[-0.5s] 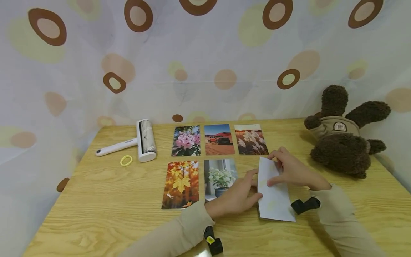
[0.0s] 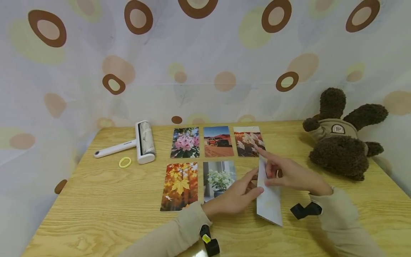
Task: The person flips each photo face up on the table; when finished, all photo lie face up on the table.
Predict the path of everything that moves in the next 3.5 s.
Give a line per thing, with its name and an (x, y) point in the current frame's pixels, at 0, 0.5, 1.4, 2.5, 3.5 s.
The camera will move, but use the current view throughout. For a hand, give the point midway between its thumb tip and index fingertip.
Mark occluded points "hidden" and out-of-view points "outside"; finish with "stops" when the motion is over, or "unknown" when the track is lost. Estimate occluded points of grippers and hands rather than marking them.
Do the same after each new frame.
red flower photo with white back: (269, 190) (261, 191) (267, 187) (264, 187) (262, 185)
left hand: (264, 173) (264, 171) (268, 192) (260, 196) (258, 192)
right hand: (262, 163) (260, 165) (271, 166) (270, 173) (267, 172)

